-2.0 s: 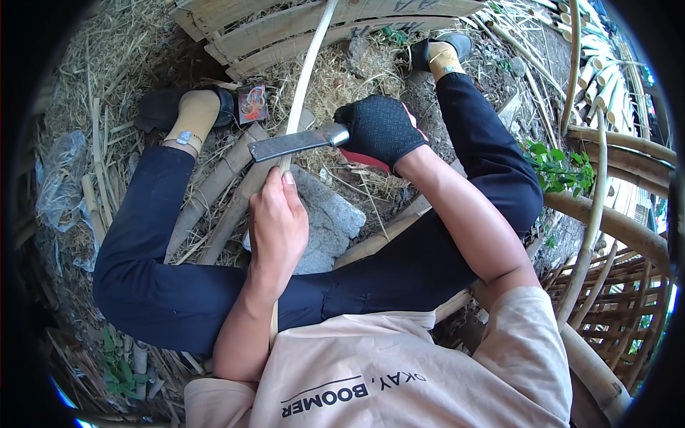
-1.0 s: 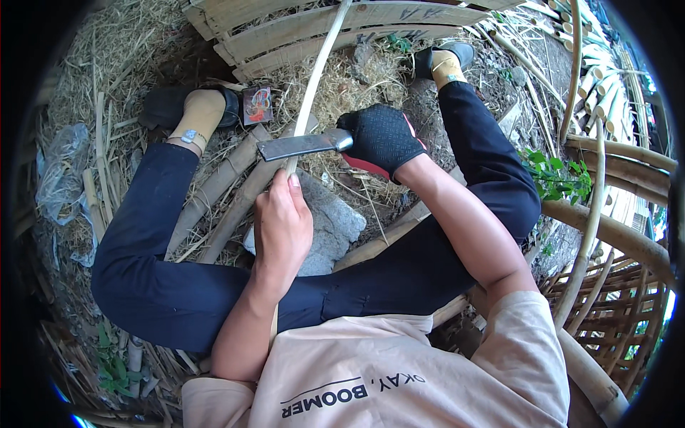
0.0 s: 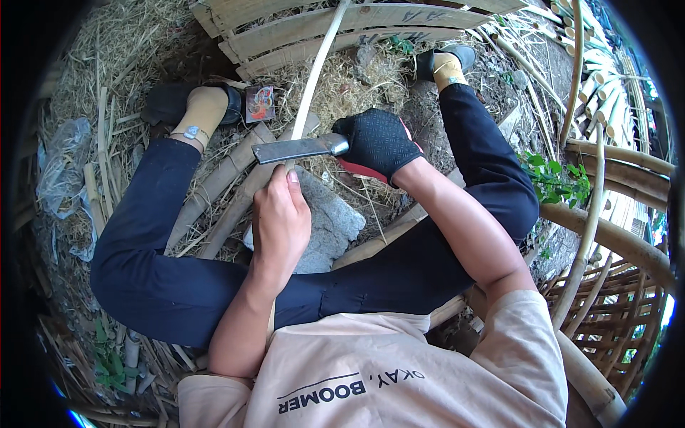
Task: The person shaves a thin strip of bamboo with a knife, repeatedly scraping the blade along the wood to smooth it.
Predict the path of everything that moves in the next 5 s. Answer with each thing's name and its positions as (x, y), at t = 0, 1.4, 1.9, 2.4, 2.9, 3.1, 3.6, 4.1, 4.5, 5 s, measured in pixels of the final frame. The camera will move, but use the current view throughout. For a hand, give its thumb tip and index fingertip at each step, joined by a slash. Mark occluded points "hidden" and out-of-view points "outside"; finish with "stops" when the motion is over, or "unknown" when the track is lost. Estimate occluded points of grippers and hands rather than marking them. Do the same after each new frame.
broad steel knife: (322, 146) (325, 138) (367, 95) (324, 145) (329, 133) (332, 131) (322, 143) (322, 144) (356, 99) (322, 153)
left hand: (292, 171)/(293, 170) (296, 174)/(296, 181) (295, 175)/(295, 188) (297, 174)/(298, 182) (297, 173)/(295, 187) (295, 174)/(293, 187) (296, 173)/(297, 181) (297, 175)/(298, 174) (296, 176)/(295, 188) (297, 175)/(298, 177)
right hand: (341, 152)/(344, 144) (348, 138)/(349, 131) (373, 110)/(378, 105) (341, 150)/(341, 142) (351, 137)/(351, 129) (353, 128)/(354, 121) (341, 144)/(342, 134) (346, 141)/(346, 134) (366, 112)/(368, 102) (343, 153)/(344, 146)

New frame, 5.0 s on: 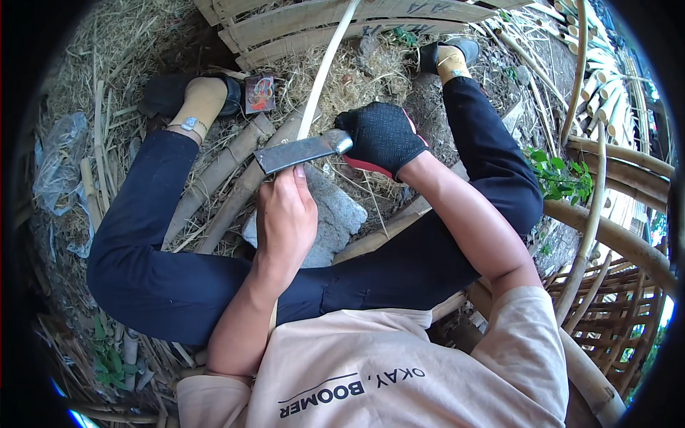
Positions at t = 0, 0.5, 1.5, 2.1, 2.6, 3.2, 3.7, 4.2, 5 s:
thin pale bamboo strip: (303, 133) (309, 128) (315, 115) (300, 127) (311, 132) (309, 132) (321, 144) (302, 131) (307, 133)
broad steel knife: (324, 144) (356, 93) (333, 126) (353, 98) (358, 90) (341, 107) (372, 74) (346, 94) (349, 87)
left hand: (299, 167)/(299, 169) (302, 170)/(300, 184) (304, 170)/(303, 182) (297, 160)/(297, 172) (308, 173)/(304, 187) (307, 164)/(303, 181) (319, 182)/(312, 203) (303, 166)/(297, 185) (317, 177)/(303, 195)
right hand: (345, 145)/(346, 138) (372, 102)/(374, 98) (355, 130)/(355, 124) (358, 113)/(362, 102) (370, 107)/(374, 99) (349, 122)/(355, 111) (376, 96)/(380, 91) (357, 106)/(363, 97) (368, 96)/(372, 92)

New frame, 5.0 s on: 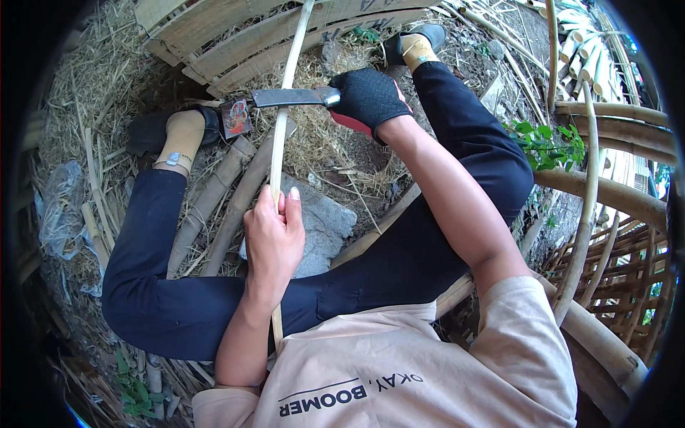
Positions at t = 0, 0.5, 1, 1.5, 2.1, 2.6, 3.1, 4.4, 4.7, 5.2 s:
thin pale bamboo strip: (278, 150) (284, 150) (285, 149) (284, 154) (283, 149) (290, 157) (258, 154) (277, 152) stops
broad steel knife: (315, 96) (310, 107) (322, 85) (374, 46) (324, 83) (362, 47) (323, 88) (305, 134) (309, 134) (310, 128)
left hand: (295, 190)/(284, 209) (295, 185)/(285, 206) (298, 187)/(287, 209) (289, 191)/(282, 212) (284, 187)/(284, 210) (288, 194)/(288, 219) (266, 181)/(263, 199) (269, 167)/(284, 181) stops
right hand: (334, 102)/(338, 96) (321, 116)/(327, 108) (337, 99)/(340, 92) (370, 64)/(379, 63) (336, 98)/(341, 92) (363, 67)/(372, 66) (329, 102)/(340, 90) (315, 140)/(321, 132) (323, 134)/(323, 130) (319, 124)/(319, 120)

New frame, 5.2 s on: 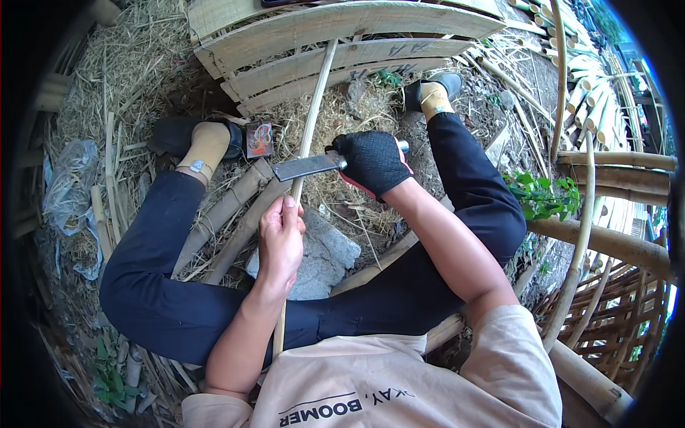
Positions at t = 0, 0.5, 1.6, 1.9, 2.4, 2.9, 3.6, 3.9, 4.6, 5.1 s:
broad steel knife: (330, 162) (334, 155) (372, 101) (337, 127) (343, 149) (322, 166) (325, 149) (318, 165) (328, 160) (327, 166)
right hand: (338, 160)/(338, 155) (342, 151)/(343, 146) (372, 118)/(376, 115) (348, 148)/(358, 130) (347, 160)/(357, 146) (330, 176)/(340, 164) (341, 158)/(346, 151) (339, 165)/(339, 163) (339, 168)/(345, 160) (339, 165)/(341, 158)

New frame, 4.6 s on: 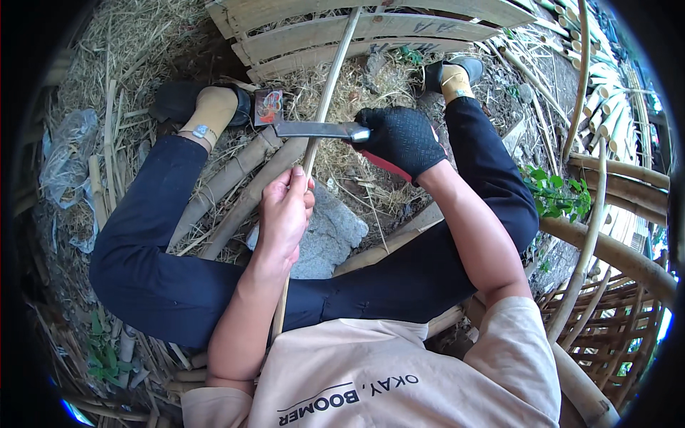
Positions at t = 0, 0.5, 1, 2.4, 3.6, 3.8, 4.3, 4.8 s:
broad steel knife: (345, 132) (341, 138) (385, 90) (343, 128) (335, 146) (331, 161) (341, 131) (341, 126)
left hand: (299, 166)/(310, 185) (300, 172)/(312, 193) (301, 175)/(311, 197) (308, 177)/(312, 194) (292, 164)/(310, 186) (299, 162)/(312, 183) (298, 169)/(311, 191) (295, 166)/(306, 187)
right hand: (355, 141)/(363, 133) (355, 138)/(357, 131) (392, 106)/(399, 104) (355, 137)/(361, 129) (345, 157)/(350, 144) (344, 166)/(351, 157) (352, 136)/(355, 130) (358, 126)/(360, 120)

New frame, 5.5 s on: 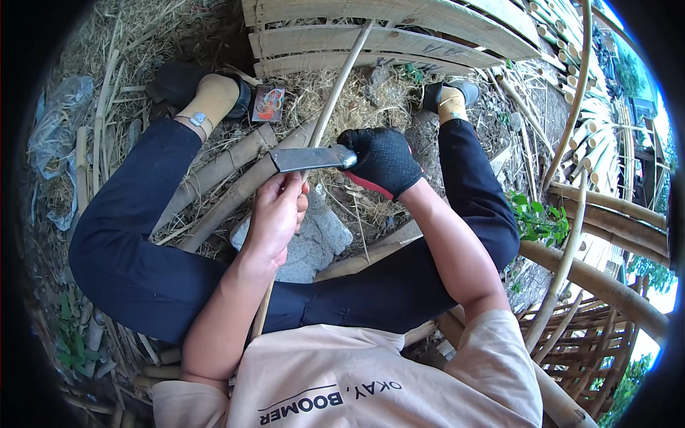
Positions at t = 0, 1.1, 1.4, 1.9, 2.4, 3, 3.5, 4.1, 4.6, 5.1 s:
thin pale bamboo strip: (312, 143) (311, 162) (305, 163) (305, 163) (312, 163) (306, 160) (306, 160) (309, 164) (317, 157) (307, 146)
broad steel knife: (332, 157) (383, 104) (345, 140) (349, 131) (362, 124) (338, 137) (356, 115) (341, 140) (386, 104) (329, 158)
left hand: (298, 168)/(306, 189) (297, 174)/(304, 197) (295, 171)/(305, 192) (294, 176)/(300, 201) (301, 174)/(310, 199) (296, 179)/(300, 197) (297, 184)/(301, 204) (298, 180)/(303, 199) (301, 183)/(305, 201) (291, 165)/(299, 187)
right hand: (342, 163)/(343, 149) (378, 120)/(383, 115) (353, 146)/(358, 137) (360, 138)/(364, 131) (360, 137)/(365, 128) (355, 145)/(356, 139) (373, 123)/(379, 120) (356, 148)/(360, 142) (389, 119)/(391, 117) (341, 163)/(345, 155)

